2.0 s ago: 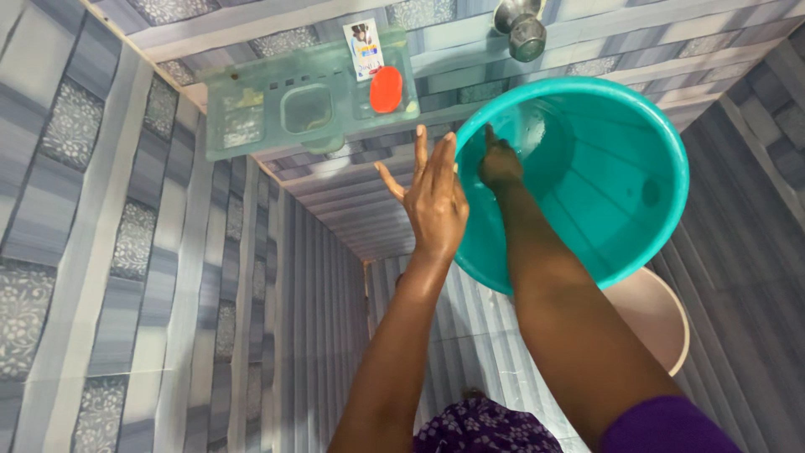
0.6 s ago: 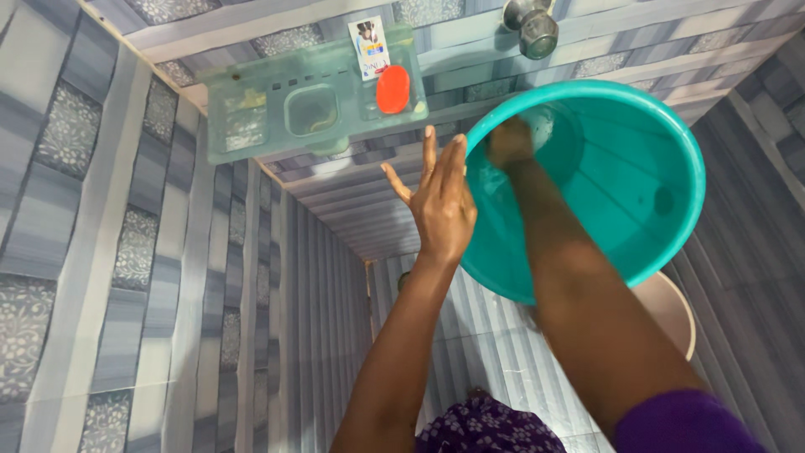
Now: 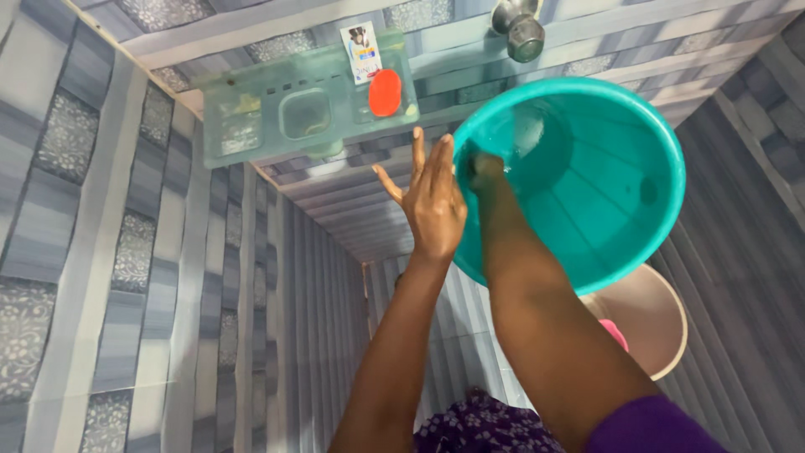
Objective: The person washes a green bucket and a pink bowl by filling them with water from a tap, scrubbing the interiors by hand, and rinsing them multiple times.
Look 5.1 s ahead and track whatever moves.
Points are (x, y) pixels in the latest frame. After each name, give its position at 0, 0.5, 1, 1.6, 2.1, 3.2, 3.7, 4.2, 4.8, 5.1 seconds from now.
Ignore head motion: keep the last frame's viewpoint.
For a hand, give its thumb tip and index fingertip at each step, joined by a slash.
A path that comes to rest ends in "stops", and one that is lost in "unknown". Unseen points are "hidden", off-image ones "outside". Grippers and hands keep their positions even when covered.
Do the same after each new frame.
green plastic bucket: (563, 186) (569, 186) (570, 189) (561, 190) (560, 201) (556, 198) (558, 193) (561, 204) (561, 211) (564, 213)
left hand: (443, 170)/(448, 140) (457, 162)/(461, 129) (454, 156)/(465, 122) (452, 164)/(457, 130) (471, 156)/(473, 121) (457, 187)/(448, 161) (460, 189)/(449, 163) (462, 193)/(452, 167) (464, 200)/(465, 172) (467, 201)/(466, 171)
right hand: (486, 143)/(475, 148) (452, 168)/(447, 162) (572, 238)/(571, 235) (645, 194)/(672, 183) (642, 182)/(661, 178) (593, 246)/(603, 241) (469, 247)/(456, 234) (548, 252)/(548, 248) (534, 189)/(543, 181) (529, 190)/(535, 184)

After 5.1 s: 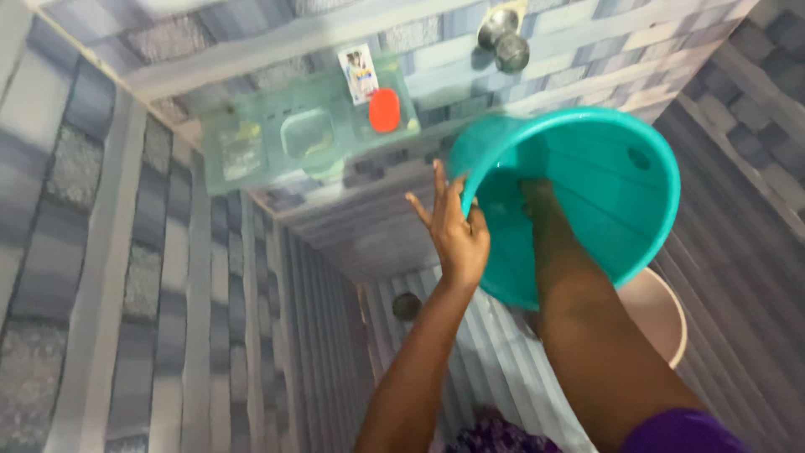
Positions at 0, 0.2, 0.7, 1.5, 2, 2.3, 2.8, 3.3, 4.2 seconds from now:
green plastic bucket: (566, 205) (582, 208) (586, 216) (590, 215) (585, 213) (582, 214) (583, 224) (580, 222) (613, 243)
left hand: (470, 204)/(467, 175) (482, 199)/(475, 170) (477, 203)/(473, 175) (478, 203)/(474, 180) (486, 199)/(482, 177) (489, 202)/(483, 181) (492, 207)/(485, 184) (494, 209)/(488, 187) (526, 227)/(521, 200)
right hand: (517, 188)/(522, 182) (484, 167)/(486, 163) (518, 165)/(522, 165) (546, 125)/(533, 131) (589, 208)/(601, 192) (535, 257)/(534, 259) (517, 319)/(522, 294) (649, 294)/(653, 252) (656, 298)/(670, 280)

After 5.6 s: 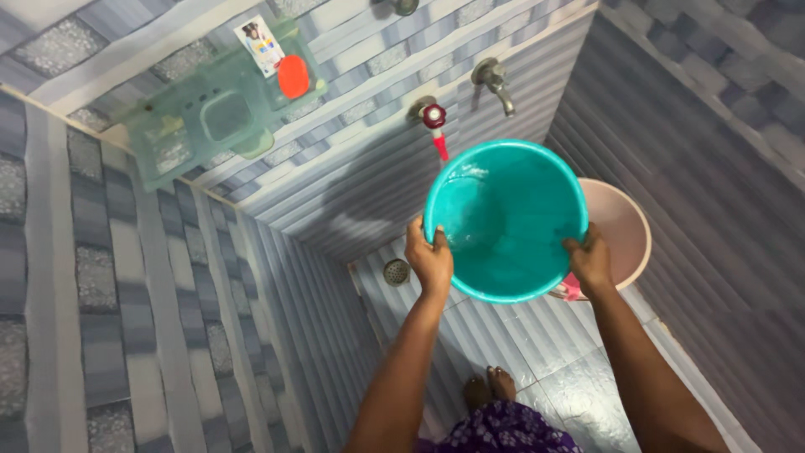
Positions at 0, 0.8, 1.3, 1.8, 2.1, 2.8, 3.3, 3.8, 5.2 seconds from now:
green plastic bucket: (506, 220) (452, 254) (441, 253) (425, 325) (427, 345) (416, 346) (444, 275) (452, 260) (461, 239)
dark red tap knob: (434, 116) (434, 116) (434, 116) (434, 116) (434, 116) (434, 116) (434, 116) (434, 116) (429, 138)
left hand: (440, 228)/(427, 215) (427, 260)/(412, 255) (416, 252)/(402, 245) (427, 282)/(409, 274) (424, 293)/(406, 284) (426, 278)/(410, 269) (419, 280)/(400, 278) (421, 288)/(406, 277) (434, 274)/(422, 262)
right hand: (566, 241)/(571, 226) (474, 275)/(479, 255) (445, 293)/(451, 292) (434, 299)/(444, 303) (432, 306)/(442, 311) (432, 289)/(441, 301) (435, 304)/(444, 291) (461, 247)/(468, 243) (427, 150)/(424, 141)

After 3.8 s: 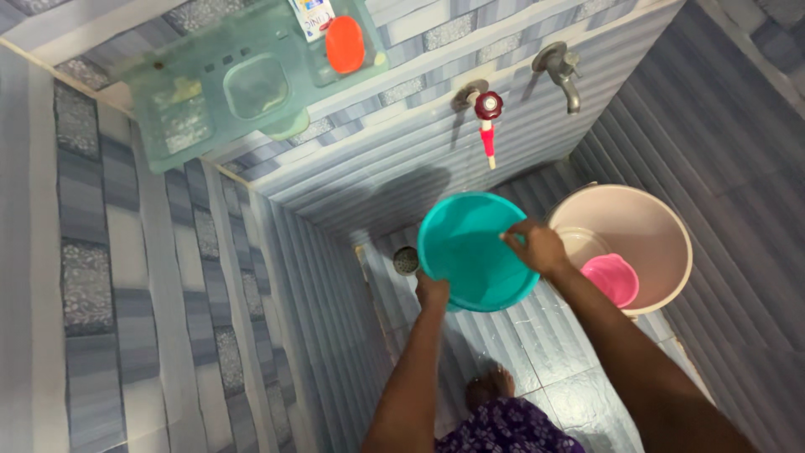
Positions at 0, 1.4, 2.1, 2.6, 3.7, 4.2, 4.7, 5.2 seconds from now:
green plastic bucket: (479, 252) (488, 230) (501, 235) (515, 224) (487, 214) (486, 210) (484, 218) (507, 219)
dark red tap knob: (488, 106) (472, 109) (486, 128) stops
left hand: (441, 280)/(424, 266) (454, 265)/(441, 250) (461, 266)/(452, 254) (472, 260)/(465, 246) (456, 254)/(445, 241) (455, 251)/(443, 239) (454, 256)/(442, 245) (459, 238)/(430, 226)
right hand: (501, 238)/(507, 234) (469, 122)/(467, 111) (503, 191)/(496, 194) (496, 189)/(487, 188) (491, 196)/(483, 199) (501, 183)/(493, 181) (534, 219)/(546, 214) (541, 250)/(546, 240)

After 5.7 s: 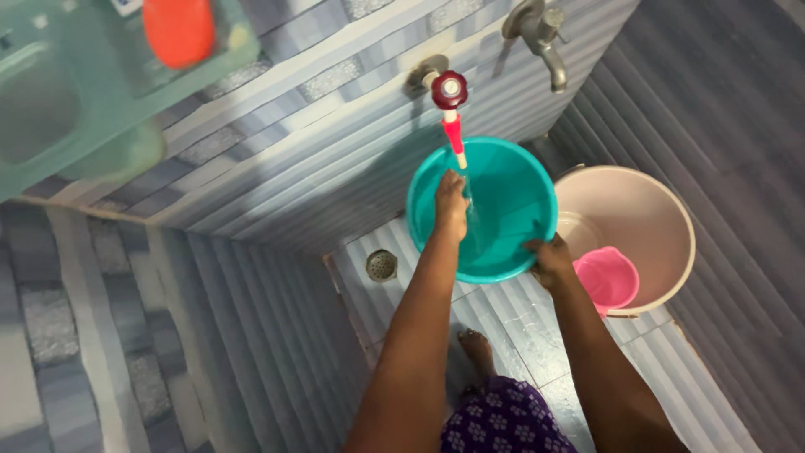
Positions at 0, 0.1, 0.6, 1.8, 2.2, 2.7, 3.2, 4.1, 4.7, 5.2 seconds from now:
green plastic bucket: (482, 210) (477, 213) (474, 211) (455, 221) (458, 228) (457, 259) (469, 205) (534, 15) (548, 65) (601, 32)
dark red tap knob: (449, 89) (449, 89) (449, 89) (410, 76) (410, 34) (410, 34) (410, 34) hidden hidden hidden
left hand: (461, 180)/(453, 170) (458, 180)/(450, 170) (456, 185)/(438, 168) (418, 256)/(408, 253) (416, 260)/(406, 257) (396, 304)/(389, 296) (336, 283)/(338, 269) (312, 70)/(282, 5) outside outside
right hand: (526, 243)/(528, 228) (524, 243)/(526, 229) (524, 240)/(525, 226) (418, 99)/(430, 68) (451, 92)/(468, 73) (519, 259)/(520, 245) (591, 237)/(582, 202) (658, 132)/(667, 84) (662, 126)/(667, 89) (716, 99)/outside

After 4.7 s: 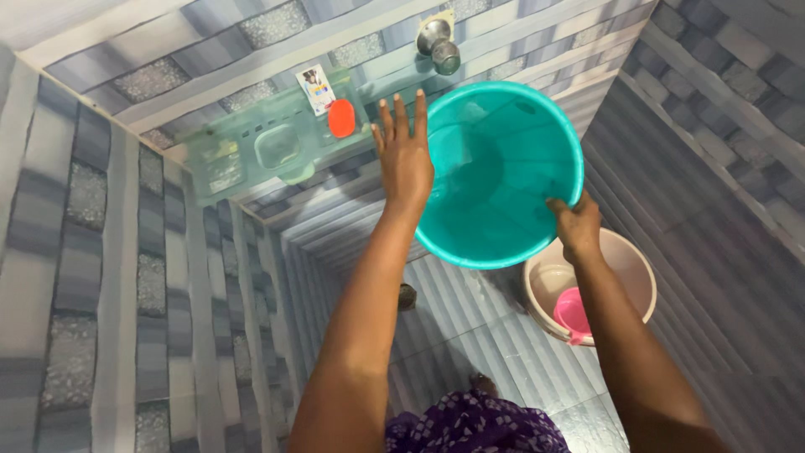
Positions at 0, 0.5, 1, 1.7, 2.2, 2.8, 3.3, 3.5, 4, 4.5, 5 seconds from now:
green plastic bucket: (496, 175) (508, 167) (512, 167) (522, 169) (511, 172) (510, 173) (505, 176) (504, 177) (505, 173) (503, 170) (491, 163)
left hand: (411, 140)/(418, 91) (427, 120)/(455, 74) (445, 113)/(470, 80) (447, 130)/(464, 92) (439, 130)/(457, 93) (437, 135)/(456, 94) (435, 133)/(453, 94) (435, 133)/(453, 95) (419, 137)/(435, 100) (415, 143)/(426, 102) (409, 142)/(420, 101)
right hand: (549, 200)/(554, 186) (559, 190)/(600, 155) (503, 230)/(512, 209) (442, 186)/(446, 184) (430, 185)/(428, 180) (428, 193)/(420, 196) (425, 189)/(418, 185) (424, 187)/(418, 179) (427, 198)/(421, 199) (511, 195)/(514, 182) (476, 160)/(483, 160)

